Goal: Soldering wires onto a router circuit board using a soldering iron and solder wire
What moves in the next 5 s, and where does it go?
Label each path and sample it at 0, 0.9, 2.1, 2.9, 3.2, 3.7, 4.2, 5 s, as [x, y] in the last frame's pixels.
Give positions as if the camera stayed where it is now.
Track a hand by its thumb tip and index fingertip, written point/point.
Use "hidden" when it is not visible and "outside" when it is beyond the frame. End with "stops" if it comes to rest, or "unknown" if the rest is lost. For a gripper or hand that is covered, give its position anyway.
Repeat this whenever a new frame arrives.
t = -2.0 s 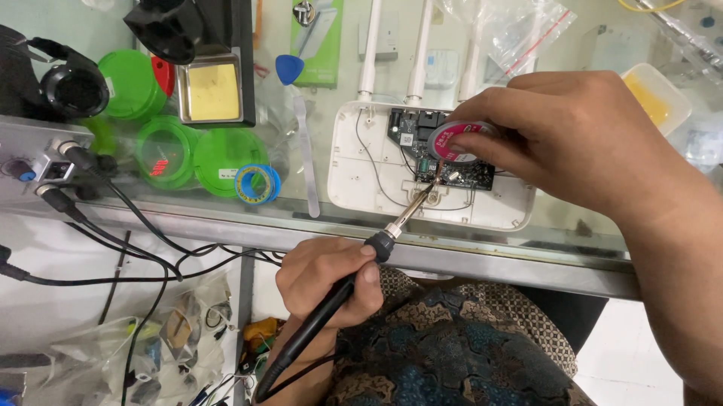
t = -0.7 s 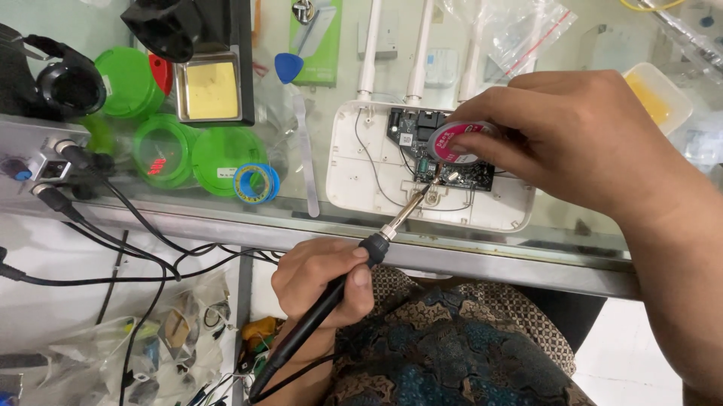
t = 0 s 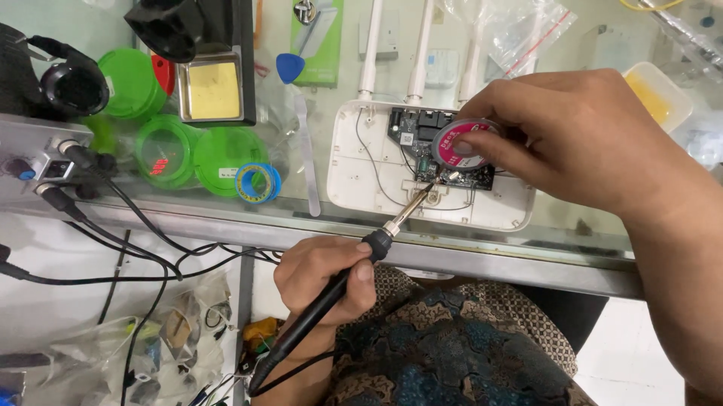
black-handled soldering iron: [348, 274] [347, 275] [341, 267] [344, 267] [339, 263] [315, 220] [315, 193] [311, 200]
pink-labelled soldering spool: [467, 144] [468, 145] [470, 146] [469, 147] [470, 149] [472, 154] [478, 159] [482, 158]
left hand: [365, 262]/[362, 249] [363, 262]/[362, 251] [353, 254]/[353, 242] [359, 253]/[359, 242] [351, 251]/[351, 240] [329, 201]/[339, 204] [333, 173]/[338, 187] [327, 178]/[338, 190]
right hand: [468, 138]/[469, 126] [467, 138]/[470, 131] [471, 140]/[467, 131] [465, 142]/[459, 135] [470, 141]/[461, 132] [473, 144]/[459, 138] [477, 150]/[465, 145] [480, 150]/[469, 143]

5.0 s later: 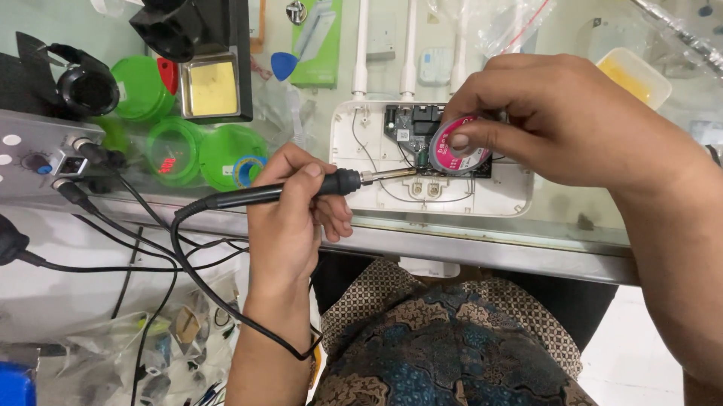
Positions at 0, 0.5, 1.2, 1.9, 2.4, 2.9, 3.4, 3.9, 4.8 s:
black-handled soldering iron: [300, 188] [307, 188] [306, 195] [303, 195] [300, 207] [337, 217] [342, 204] [348, 205] [355, 193]
pink-labelled soldering spool: [461, 144] [461, 143] [461, 143] [469, 137] [497, 151] [506, 152] [512, 143] [519, 142] [520, 138]
open white router with circuit board and antennas: [432, 158] [432, 158] [432, 158] [432, 158] [449, 158] [454, 157] [456, 154] [458, 152] [456, 146]
left hand: [315, 168]/[326, 179] [322, 168]/[333, 179] [318, 175]/[328, 185] [314, 175]/[327, 184] [308, 184]/[323, 188] [354, 191]/[364, 201] [354, 181]/[361, 189] [364, 182]/[369, 188] [372, 171]/[377, 175]
right hand: [458, 136]/[448, 130] [456, 134]/[449, 130] [456, 135]/[451, 130] [463, 134]/[465, 126] [467, 180]/[465, 155] [480, 166]/[490, 171] [495, 163]/[496, 166] [511, 157]/[512, 163] [523, 153]/[513, 153]

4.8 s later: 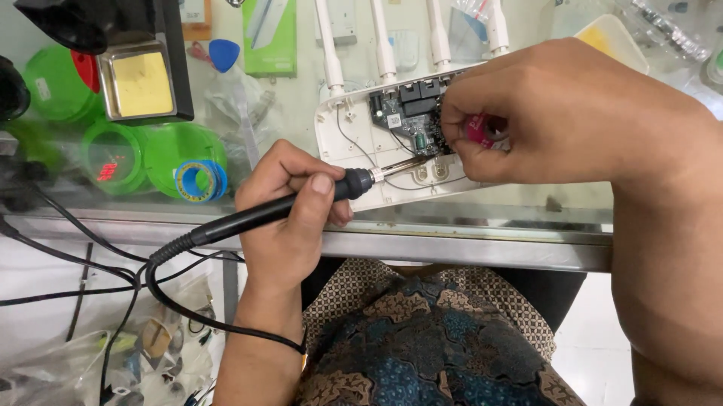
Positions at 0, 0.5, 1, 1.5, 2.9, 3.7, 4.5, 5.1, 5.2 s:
black-handled soldering iron: [310, 200] [307, 200] [305, 199] [306, 199] [312, 215] [309, 207] [284, 195] [329, 242] [326, 241]
pink-labelled soldering spool: [486, 130] [485, 125] [483, 126] [484, 127] [486, 131] [486, 135] [487, 180] [488, 213] [482, 212]
open white router with circuit board and antennas: [423, 138] [418, 134] [418, 135] [418, 136] [421, 143] [421, 153] [428, 160] stops
left hand: [325, 175]/[335, 178] [323, 177]/[334, 180] [319, 177]/[334, 180] [317, 178]/[333, 179] [324, 199]/[334, 193] [318, 188]/[331, 186] [284, 182]/[308, 160] [331, 230]/[344, 211] [330, 228]/[339, 210]
right hand: [489, 145]/[479, 146] [459, 132]/[471, 133] [462, 140]/[462, 146] [468, 143]/[467, 149] [472, 143]/[469, 155] [470, 152]/[473, 160] [472, 188]/[470, 177] [445, 222]/[471, 183] [450, 219]/[468, 179]

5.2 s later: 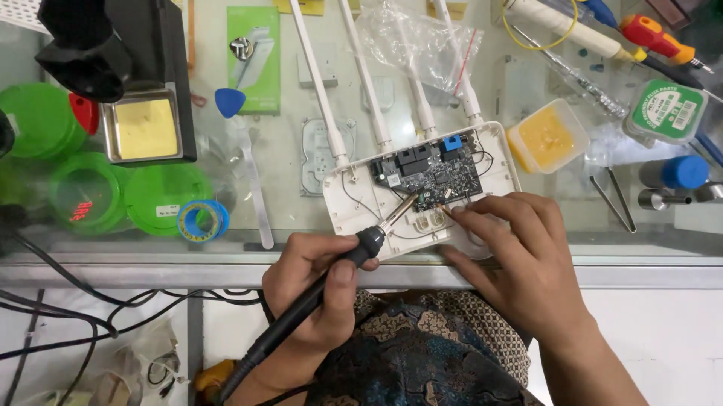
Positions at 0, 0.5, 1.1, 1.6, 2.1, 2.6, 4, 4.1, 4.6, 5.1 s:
black-handled soldering iron: [339, 273] [369, 281] [396, 279] [399, 301] [381, 217] [387, 212] stops
pink-labelled soldering spool: [471, 240] [474, 240] [485, 252] hidden hidden hidden hidden hidden hidden hidden
open white router with circuit board and antennas: [423, 192] [423, 192] [423, 192] [423, 192] [440, 216] [444, 219] [449, 221] [447, 223] [446, 223] [439, 227]
left hand: [345, 261]/[347, 243] [387, 283]/[383, 256] [420, 283]/[403, 255] [429, 301]/[416, 275] [410, 196]/[414, 187] [402, 197]/[408, 182] [396, 191]/[408, 187] stops
right hand: [443, 247]/[458, 212] [453, 243]/[461, 209] [464, 236]/[470, 227] [476, 230]/[479, 227] [475, 240]/[472, 231] [479, 234]/[478, 239] [479, 249]/[484, 253] [468, 258]/[479, 256] [495, 255]/[486, 244] [468, 277]/[470, 253]

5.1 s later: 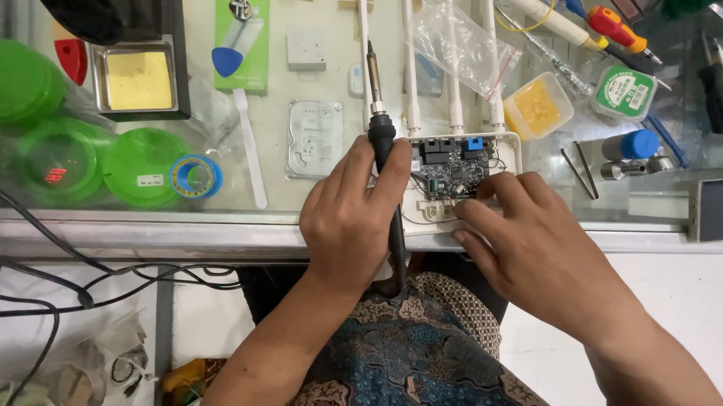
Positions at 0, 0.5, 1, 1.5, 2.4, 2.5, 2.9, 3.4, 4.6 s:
black-handled soldering iron: [386, 173] [387, 174] [387, 173] [390, 170] [401, 168] [402, 169] [398, 173] [327, 203] [316, 239]
left hand: [394, 150]/[404, 145] [393, 150]/[402, 145] [393, 150]/[403, 145] [400, 147]/[404, 146] [405, 148]/[415, 152] [407, 150]/[417, 153] [402, 154]/[414, 148] [349, 200]/[316, 156] [358, 246]/[351, 230]
right hand: [457, 237]/[459, 215] [465, 212]/[477, 214] [438, 235]/[475, 222] [442, 234]/[463, 229] [456, 214]/[487, 236] [458, 214]/[489, 241] [473, 236]/[500, 236] [489, 200]/[490, 202] [476, 237]/[468, 244]

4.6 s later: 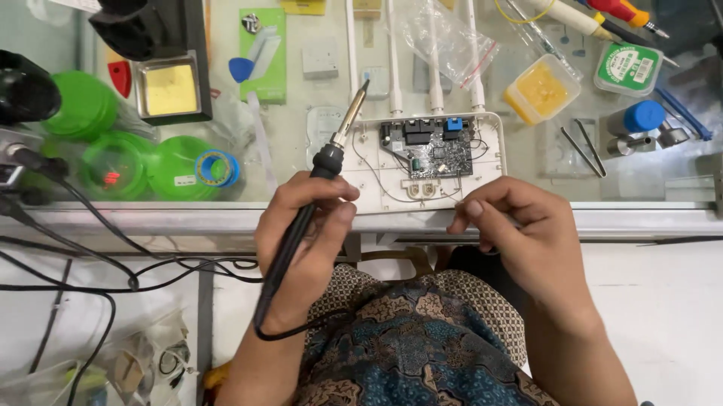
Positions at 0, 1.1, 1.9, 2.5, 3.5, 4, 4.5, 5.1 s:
black-handled soldering iron: [310, 201] [390, 229] [319, 207] [312, 235] [326, 234] [328, 235] stops
left hand: [348, 208]/[340, 192] [431, 243]/[428, 225] [343, 210]/[329, 185] [317, 223]/[327, 219] [339, 223]/[344, 215] [340, 221]/[345, 215] stops
right hand: [470, 205]/[463, 213] [456, 239]/[450, 240] [459, 181]/[461, 179] [446, 176]/[445, 173] stops

